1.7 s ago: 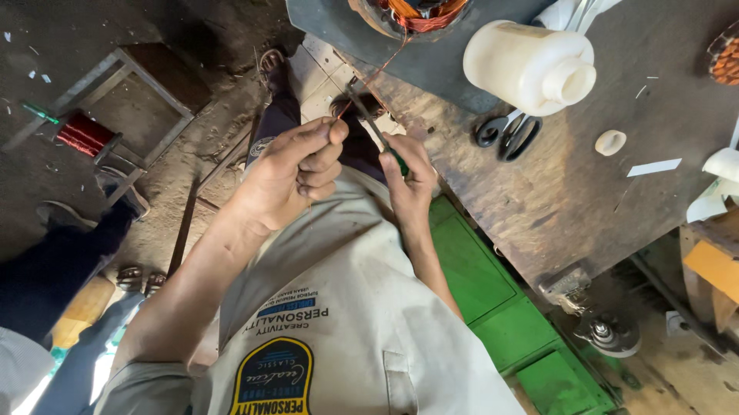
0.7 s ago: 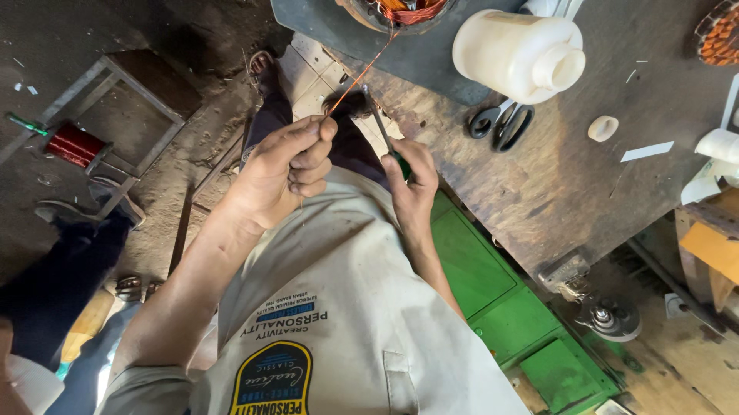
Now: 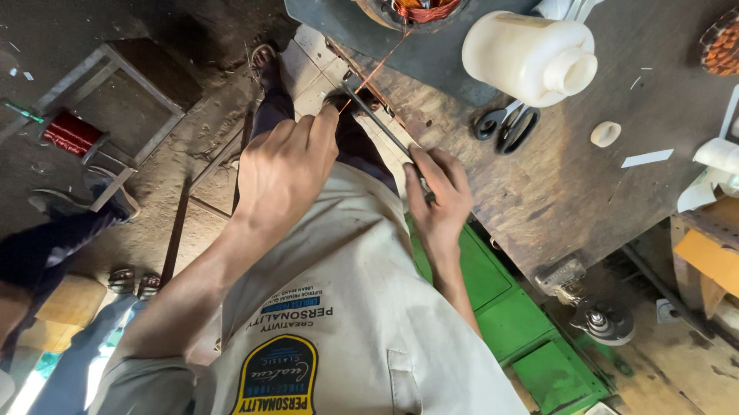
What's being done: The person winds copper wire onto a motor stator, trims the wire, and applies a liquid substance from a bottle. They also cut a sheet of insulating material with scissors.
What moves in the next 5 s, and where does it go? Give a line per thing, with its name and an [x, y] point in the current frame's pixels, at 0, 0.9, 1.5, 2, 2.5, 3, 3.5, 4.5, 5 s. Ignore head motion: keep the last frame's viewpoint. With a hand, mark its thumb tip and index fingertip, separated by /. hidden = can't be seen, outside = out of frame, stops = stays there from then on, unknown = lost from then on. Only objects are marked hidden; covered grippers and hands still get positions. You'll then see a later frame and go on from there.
green-handled screwdriver: [395, 139] [416, 143] [430, 121] [414, 120] [407, 105] [407, 99] [419, 119] [486, 213] [513, 217]
left hand: [326, 128]/[327, 111] [333, 134]/[330, 104] [326, 126]/[325, 108] [329, 122]/[342, 127] [330, 113]/[342, 122] [331, 116]/[342, 123] [322, 117]/[332, 124] [468, 242]/[479, 215] [501, 239]/[494, 231]
right hand: [409, 170]/[417, 152] [428, 161]/[431, 147] [436, 139]/[443, 122] [410, 136]/[421, 119] [401, 120]/[416, 108] [408, 121]/[421, 108] [407, 122]/[419, 108] [477, 234]/[479, 221] [477, 229]/[479, 223]

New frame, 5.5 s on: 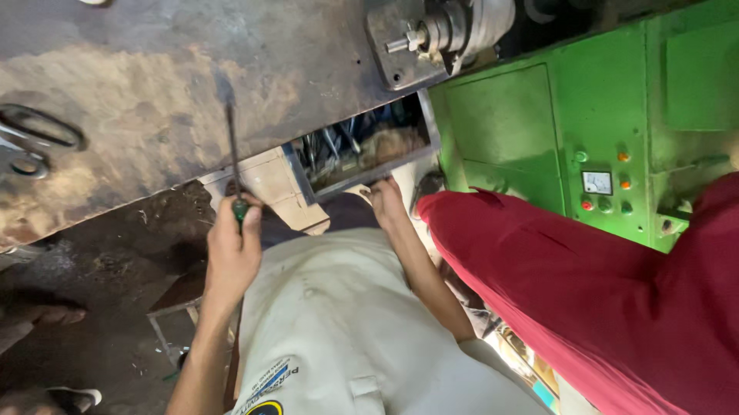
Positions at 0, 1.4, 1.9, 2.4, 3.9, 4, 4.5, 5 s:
green-handled screwdriver: [236, 173] [257, 219] [188, 202] [139, 160] outside stops
workbench drawer: [364, 148] [335, 158] stops
dirty patterned rag: [387, 146] [278, 117] [157, 109] outside [255, 79] stops
left hand: [255, 209]/[253, 205] [263, 232]/[249, 224] [186, 216]/[169, 210] [142, 198]/[135, 192] outside outside outside [71, 140]/outside
right hand: [374, 184]/[373, 166] [275, 92]/[252, 68] [128, 81]/[107, 54] outside outside outside outside outside

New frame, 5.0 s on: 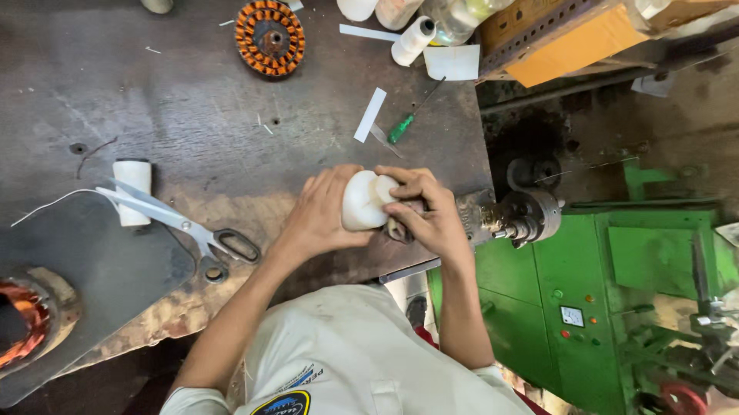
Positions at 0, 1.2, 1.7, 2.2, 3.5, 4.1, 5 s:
green-handled screwdriver: [415, 113] [415, 113] [418, 135] [424, 148] hidden hidden hidden
white plastic bottle: [364, 201] [330, 25] [320, 40] stops
white bottle cap: [387, 189] hidden hidden hidden hidden [327, 15] [327, 15]
workbench drawer: [410, 271] hidden hidden hidden [435, 258] hidden hidden
dirty patterned rag: [400, 227] [400, 227] [400, 227] [400, 227] hidden [368, 267] [170, 220]
left hand: [368, 233]/[356, 166] [364, 37]/[317, 2] [361, 142]/[341, 111] [352, 274]/[352, 263] [375, 325]/[375, 311] [335, 325]/[319, 322] [134, 302]/[128, 281]
right hand: [383, 203]/[400, 191] [408, 139]/[411, 127] [396, 161]/[405, 149] [420, 166]/[427, 156] [431, 262]/[447, 255] [379, 214]/[370, 225] [190, 203]/[183, 177]

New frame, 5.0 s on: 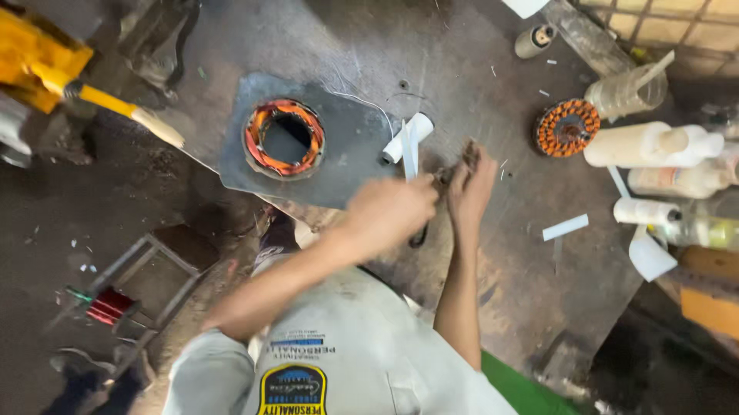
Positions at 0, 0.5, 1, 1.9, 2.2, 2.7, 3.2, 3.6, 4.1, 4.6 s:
dirty patterned rag: [460, 167] [422, 145] stops
glossy brown insulation sheet: hidden outside [364, 126] [476, 211] [490, 206] [510, 204] [551, 212] [528, 244] [480, 175] [478, 193]
black-handled scissors: [411, 167] [411, 167] [411, 167] [411, 167] [411, 167] [411, 167] [411, 167] [411, 167] [411, 167] [376, 187]
left hand: [418, 200]/[427, 183] outside [330, 232]/[363, 202] unknown
right hand: [463, 164]/[475, 145] [416, 49]/outside [454, 153]/[489, 128] [540, 262]/[559, 243] [540, 267]/[559, 246] [535, 290]/[560, 269] [593, 333]/[624, 310] [545, 290]/[559, 277] [403, 262]/[410, 250] [367, 249]/[382, 240]

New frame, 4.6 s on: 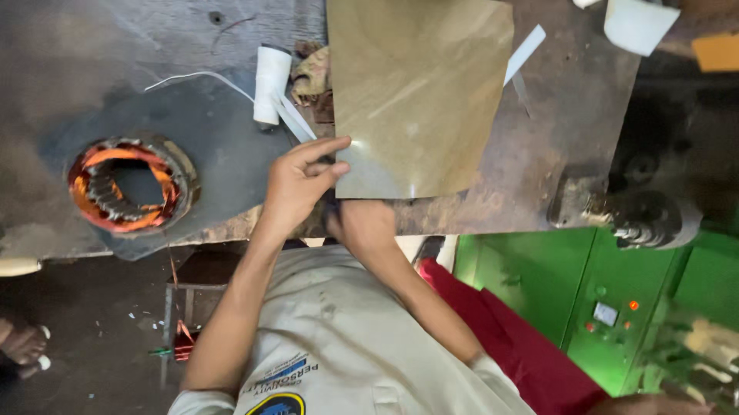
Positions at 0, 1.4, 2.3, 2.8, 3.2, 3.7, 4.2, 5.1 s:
glossy brown insulation sheet: [416, 92] [417, 140] [426, 152] [426, 152] [430, 154] [428, 149] [436, 147] [444, 140]
black-handled scissors: [307, 138] [335, 193] [347, 186] [350, 186] [353, 183] [353, 170] [357, 167] [366, 147]
left hand: [342, 169]/[344, 142] [336, 179]/[335, 144] [342, 189]/[344, 155] [345, 163]/[347, 129] [345, 171]/[345, 140] [342, 157]/[343, 127] [347, 140]/[350, 108] [362, 125]/[365, 86]
right hand: [335, 212]/[345, 193] [329, 292]/[329, 241] [325, 284]/[328, 237] [326, 277]/[328, 237] [325, 277]/[329, 237] [327, 264]/[328, 227] [327, 262]/[328, 222] [332, 249]/[334, 210]

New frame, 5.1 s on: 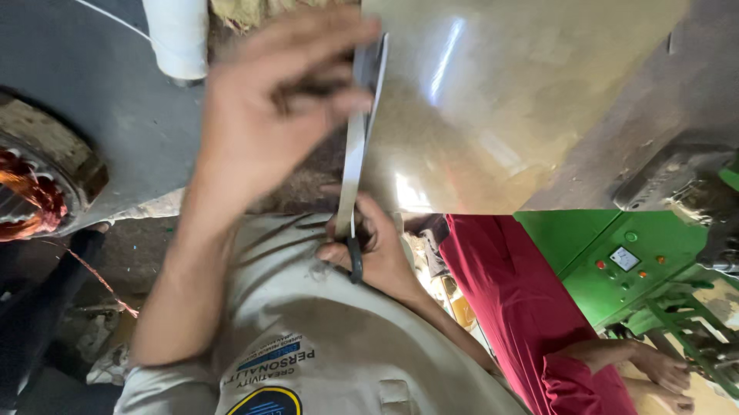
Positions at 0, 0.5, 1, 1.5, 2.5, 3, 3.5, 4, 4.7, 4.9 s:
glossy brown insulation sheet: [508, 101] [507, 88] [496, 72] [499, 80] stops
black-handled scissors: [361, 167] [366, 150] [376, 118] [386, 118] [322, 228] [315, 224] [322, 206] [325, 204] stops
narrow insulation strip: hidden hidden hidden outside [216, 94] [209, 155] [201, 133] [215, 133] [230, 145] [194, 170]
left hand: [367, 96]/[377, 18] [367, 74]/[379, 8] [369, 94]/[377, 24] [340, 45]/outside [246, 190]/[220, 136] [228, 181]/[188, 145] [225, 178]/[181, 144] [242, 200]/[206, 162] [249, 225]/[224, 185] [211, 207]/[156, 161]
right hand: [315, 257]/[327, 190] [316, 239]/[326, 172] [323, 212]/[331, 142] [332, 194]/[350, 132] [291, 314]/[301, 227] [288, 296]/[293, 221] [298, 284]/[295, 218] [298, 278]/[295, 215] [296, 269]/[295, 227] [293, 277]/[293, 215]

